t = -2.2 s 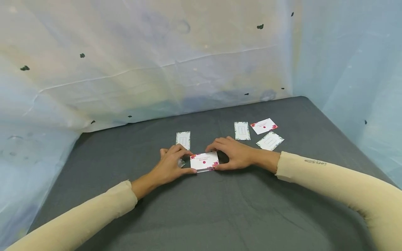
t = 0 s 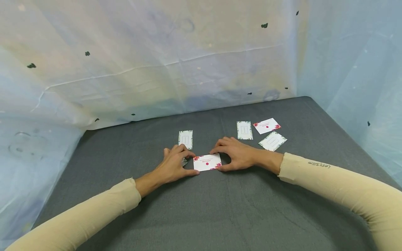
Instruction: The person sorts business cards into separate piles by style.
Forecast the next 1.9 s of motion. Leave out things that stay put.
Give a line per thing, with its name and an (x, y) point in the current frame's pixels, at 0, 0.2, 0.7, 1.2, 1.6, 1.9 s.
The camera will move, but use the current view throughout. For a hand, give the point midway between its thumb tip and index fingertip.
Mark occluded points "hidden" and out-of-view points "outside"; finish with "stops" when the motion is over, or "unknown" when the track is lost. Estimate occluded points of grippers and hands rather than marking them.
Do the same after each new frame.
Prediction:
right hand: (211, 163) (211, 163) (210, 165) (210, 165) (211, 163) (225, 148)

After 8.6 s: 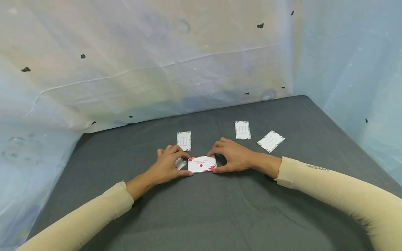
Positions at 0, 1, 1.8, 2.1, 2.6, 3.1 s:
right hand: (207, 165) (208, 165) (209, 165) (209, 165) (208, 164) (220, 151)

